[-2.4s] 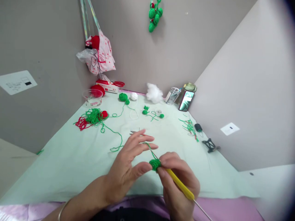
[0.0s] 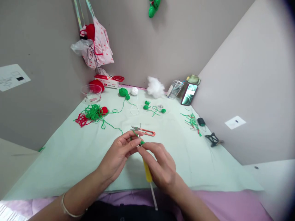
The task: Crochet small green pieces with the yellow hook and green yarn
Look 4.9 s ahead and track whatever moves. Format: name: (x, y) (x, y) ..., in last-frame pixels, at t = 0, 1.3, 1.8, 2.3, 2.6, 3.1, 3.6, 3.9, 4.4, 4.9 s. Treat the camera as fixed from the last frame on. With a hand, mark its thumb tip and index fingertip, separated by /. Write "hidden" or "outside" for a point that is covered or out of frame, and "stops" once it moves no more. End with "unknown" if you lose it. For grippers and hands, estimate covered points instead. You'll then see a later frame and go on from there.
yellow-handled crochet hook: (147, 171) (130, 144) (124, 150) (125, 148) (121, 152) (124, 149) (125, 144) (125, 143) (126, 143) (122, 149)
small green crochet piece: (142, 142) (141, 127) (137, 131) (137, 129) (135, 131) (134, 129) (133, 127) (132, 126) (136, 129) (135, 129)
left hand: (143, 136)/(143, 134) (146, 132)/(143, 128) (141, 139)/(140, 134) (141, 135)/(138, 135) (140, 138)/(136, 136) (142, 134)/(137, 133) (142, 133)/(137, 131) (142, 131)/(137, 130) (142, 133)/(138, 129) (140, 137)/(137, 134)
right hand: (147, 154)/(135, 147) (145, 124)/(147, 129) (138, 134)/(145, 138) (140, 127)/(144, 134) (137, 133)/(144, 138) (138, 128)/(144, 134) (151, 120)/(150, 125) (142, 130)/(145, 133) (143, 129)/(145, 133) (141, 129)/(145, 134)

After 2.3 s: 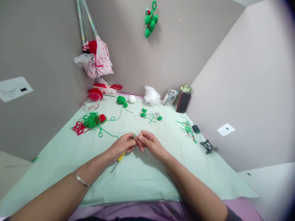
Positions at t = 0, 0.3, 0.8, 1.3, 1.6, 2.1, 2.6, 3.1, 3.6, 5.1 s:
yellow-handled crochet hook: (122, 157) (117, 160) (120, 157) (122, 152) (121, 151) (122, 151) (119, 157) (122, 152) (129, 149) (133, 149)
left hand: (138, 143)/(135, 142) (136, 146)/(133, 144) (139, 141)/(134, 140) (139, 140)/(134, 139) (139, 138)/(134, 138) (138, 141)/(135, 137) (137, 145)/(134, 142) (134, 145)/(134, 139) stops
right hand: (136, 135)/(141, 142) (134, 141)/(140, 145) (135, 135)/(140, 142) (147, 127)/(147, 133) (139, 138)/(142, 141) (140, 137)/(141, 140) (137, 136)/(142, 142) (140, 133)/(142, 138) (138, 136)/(140, 141) (135, 136)/(136, 137)

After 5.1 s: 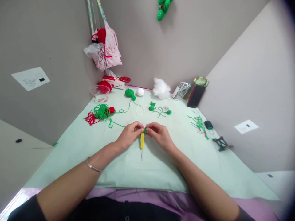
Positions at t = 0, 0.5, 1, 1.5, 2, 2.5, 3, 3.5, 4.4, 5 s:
yellow-handled crochet hook: (142, 141) (142, 141) (140, 140) (140, 139) (140, 140) (139, 141) (138, 140) (137, 136) (139, 138) (139, 139)
small green crochet piece: (145, 131) (146, 132) (145, 130) (145, 129) (145, 129) (145, 131) (143, 129) (139, 126) (141, 127) (143, 130)
orange thread snips: (149, 133) (149, 133) (149, 133) (149, 133) (149, 133) (149, 133) (149, 133) (147, 132) (153, 124) (149, 130)
left hand: (147, 130)/(144, 130) (148, 130)/(146, 130) (146, 129)/(144, 130) (147, 128)/(145, 129) (146, 130)/(143, 128) (148, 129)/(146, 129) (144, 129)/(140, 127) (142, 125)/(138, 122) (143, 125)/(141, 120) (145, 127)/(142, 120)
right hand: (145, 128)/(146, 129) (145, 129)/(148, 129) (143, 130)/(147, 129) (145, 130)/(146, 129) (146, 129)/(147, 130) (146, 130)/(147, 130) (148, 130)/(149, 130) (152, 134)/(150, 132) (153, 125)/(152, 128) (149, 129)/(150, 136)

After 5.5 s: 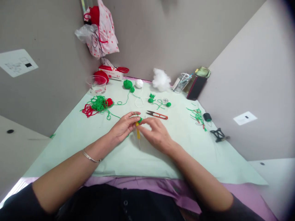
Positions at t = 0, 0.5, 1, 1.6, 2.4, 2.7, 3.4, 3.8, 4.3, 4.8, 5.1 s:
yellow-handled crochet hook: (138, 132) (165, 133) (171, 136) (177, 152) (172, 140) (170, 142) (179, 144) (177, 144) (182, 137) (174, 166) (187, 149)
small green crochet piece: (140, 121) (150, 127) (157, 136) (157, 146) (157, 137) (156, 136) (155, 140) (154, 142) (152, 141) (150, 141) (149, 139)
left hand: (142, 118)/(140, 114) (150, 124)/(149, 124) (152, 133)/(149, 129) (139, 108)/(153, 116) (158, 136)/(158, 130) (156, 137)/(156, 126) (158, 139)/(153, 124) (156, 143)/(147, 120) (154, 139)/(150, 122) (155, 142)/(147, 121) (153, 137)/(151, 125)
right hand: (144, 128)/(137, 126) (153, 129)/(146, 124) (158, 134)/(160, 130) (159, 143)/(162, 141) (159, 137)/(161, 132) (156, 137)/(157, 134) (161, 138)/(159, 136) (160, 140)/(158, 136) (171, 135)/(164, 137) (155, 149)/(148, 145) (166, 143)/(160, 140)

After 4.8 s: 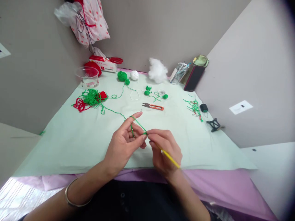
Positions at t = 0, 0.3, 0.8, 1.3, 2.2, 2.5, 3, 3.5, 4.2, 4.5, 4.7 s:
yellow-handled crochet hook: (169, 157) (183, 139) (179, 143) (177, 128) (177, 137) (176, 148) (177, 136) (182, 134) (173, 160) (178, 157) (178, 158)
left hand: (150, 135)/(142, 114) (148, 129)/(147, 118) (149, 129)/(150, 122) (151, 131)/(150, 120) (153, 133)/(151, 120) (150, 130)/(152, 124) (152, 132)/(147, 117) (150, 132)/(149, 121) (152, 134)/(149, 122) (152, 134)/(146, 118) (153, 132)/(151, 127)
right hand: (150, 141)/(143, 138) (162, 134)/(155, 132) (158, 134)/(153, 130) (164, 126)/(157, 129) (160, 133)/(154, 131) (158, 136)/(154, 132) (160, 132)/(155, 130) (166, 131)/(160, 131) (154, 140)/(150, 135) (158, 142)/(152, 138) (158, 142)/(153, 136)

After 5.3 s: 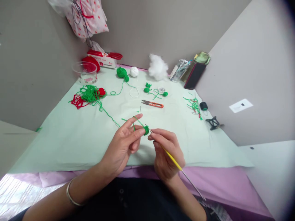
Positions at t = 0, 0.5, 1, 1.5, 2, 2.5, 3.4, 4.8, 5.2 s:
yellow-handled crochet hook: (173, 159) (175, 153) (179, 130) (185, 142) (183, 135) (186, 133) (168, 162) (185, 136) (187, 142)
left hand: (151, 128)/(144, 114) (150, 129)/(150, 119) (153, 133)/(150, 117) (149, 134)/(148, 118) (152, 132)/(150, 117) (150, 129)/(151, 121) (153, 135)/(149, 119) (152, 133)/(151, 119) (151, 130)/(151, 121)
right hand: (154, 140)/(151, 136) (158, 135)/(154, 130) (166, 128)/(160, 128) (163, 138)/(155, 135) (166, 133)/(159, 132) (167, 131)/(160, 130) (153, 142)/(146, 137) (165, 133)/(158, 132) (165, 134)/(157, 131)

